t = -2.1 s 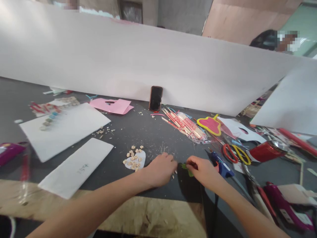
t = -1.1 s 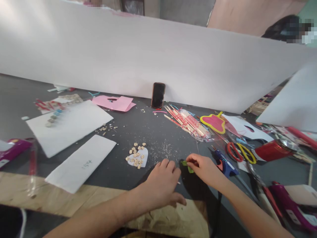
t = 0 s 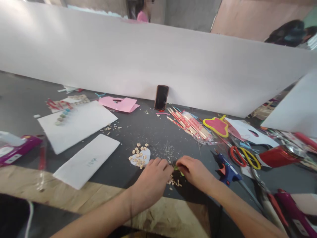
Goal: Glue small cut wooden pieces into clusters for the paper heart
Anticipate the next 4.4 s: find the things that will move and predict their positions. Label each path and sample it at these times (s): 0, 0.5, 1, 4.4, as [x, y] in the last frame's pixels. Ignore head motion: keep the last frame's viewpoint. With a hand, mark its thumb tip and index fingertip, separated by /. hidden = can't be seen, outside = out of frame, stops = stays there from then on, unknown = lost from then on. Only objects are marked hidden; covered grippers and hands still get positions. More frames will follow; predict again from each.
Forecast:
green paper cutout: [177, 169] [165, 154] [160, 140] [170, 136]
blue hot glue gun: [227, 169] [227, 169] [227, 169] [202, 177]
left hand: [168, 175]/[169, 176] [167, 207]/[167, 194] [149, 190]/[153, 190] [160, 150]/[163, 151]
right hand: [180, 165]/[176, 167] [166, 150]/[167, 149] [159, 146]/[159, 142] [197, 188]/[193, 185]

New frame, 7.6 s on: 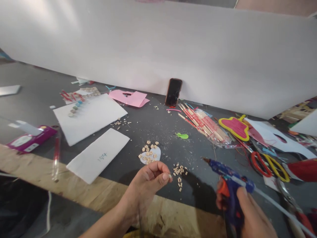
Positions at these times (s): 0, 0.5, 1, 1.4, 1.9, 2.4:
blue hot glue gun: [230, 182] [223, 166] stops
small wooden piece cluster: [170, 177] [168, 185] [167, 189] [174, 195] [175, 197] [174, 191]
left hand: [173, 173]/[168, 176] [170, 180]/[166, 184] [169, 183]/[165, 187] [174, 190]/[170, 192] [177, 192]/[172, 196] [173, 187]/[170, 191]
right hand: [229, 192]/[217, 187] [210, 181]/[209, 180] [188, 173]/[187, 175] [182, 195]/[175, 197] [184, 197]/[177, 198] [189, 198]/[187, 187]

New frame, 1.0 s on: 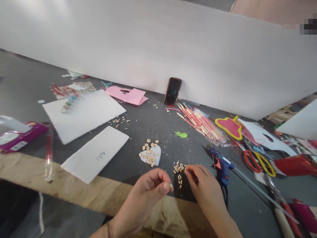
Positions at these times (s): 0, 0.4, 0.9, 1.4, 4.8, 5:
small wooden piece cluster: [171, 186] [179, 192] [180, 193] [177, 188] [180, 178] [180, 178]
left hand: [174, 180]/[169, 184] [180, 187]/[175, 189] [183, 188]/[177, 193] [176, 184]/[173, 188] [177, 177]/[179, 179] [177, 176]/[178, 178]
right hand: [189, 170]/[187, 172] [187, 191]/[181, 193] [188, 193]/[182, 194] [192, 194]/[191, 184] unknown

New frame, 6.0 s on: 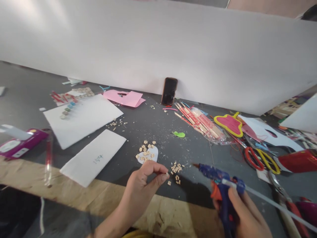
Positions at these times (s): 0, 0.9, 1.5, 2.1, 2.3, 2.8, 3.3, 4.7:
small wooden piece cluster: [168, 174] [156, 180] [161, 182] [167, 186] [169, 188] [171, 189] stops
left hand: [165, 173]/[166, 175] [152, 180]/[155, 183] [158, 181]/[161, 185] [163, 185]/[167, 188] [165, 187]/[170, 190] [169, 188]/[170, 190] [169, 190]/[171, 192] [170, 189]/[170, 195]

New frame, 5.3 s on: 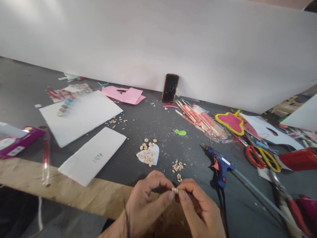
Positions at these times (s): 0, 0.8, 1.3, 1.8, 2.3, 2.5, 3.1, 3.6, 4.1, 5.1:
small wooden piece cluster: [175, 190] [164, 185] [174, 196] [176, 196] [177, 195] [175, 195] [171, 185] [187, 219] [188, 206] hidden
left hand: [173, 190]/[174, 195] [166, 185]/[164, 189] [178, 198]/[172, 198] [179, 191]/[171, 200] [177, 189]/[174, 200] [175, 189]/[174, 194] [167, 184]/[171, 185] [186, 230]/[183, 201] outside/[192, 213] [166, 183]/[177, 178]
right hand: [179, 191]/[176, 198] [208, 188]/[209, 196] [179, 197]/[175, 195] [182, 197]/[178, 197] [183, 197]/[179, 196] [182, 197]/[176, 195] [209, 200]/[203, 197] outside/[190, 225] [199, 226]/[189, 214] [223, 192]/[219, 188]

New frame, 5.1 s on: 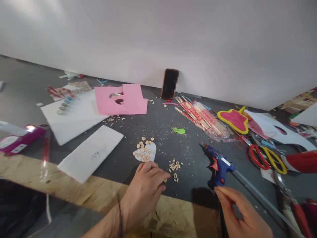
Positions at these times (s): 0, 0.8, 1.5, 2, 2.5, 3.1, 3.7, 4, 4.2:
small wooden piece cluster: hidden hidden hidden hidden hidden [166, 185] [167, 186] [172, 187] [175, 188]
left hand: [161, 183]/[172, 178] [151, 177]/[160, 174] [156, 176]/[168, 169] [163, 184]/[175, 187] [147, 170]/[154, 166] [135, 164]/[143, 169] [162, 184]/[170, 182] [166, 184]/[170, 187] [170, 186]/[175, 188]
right hand: [220, 195]/[217, 190] [185, 229]/[176, 226] unknown

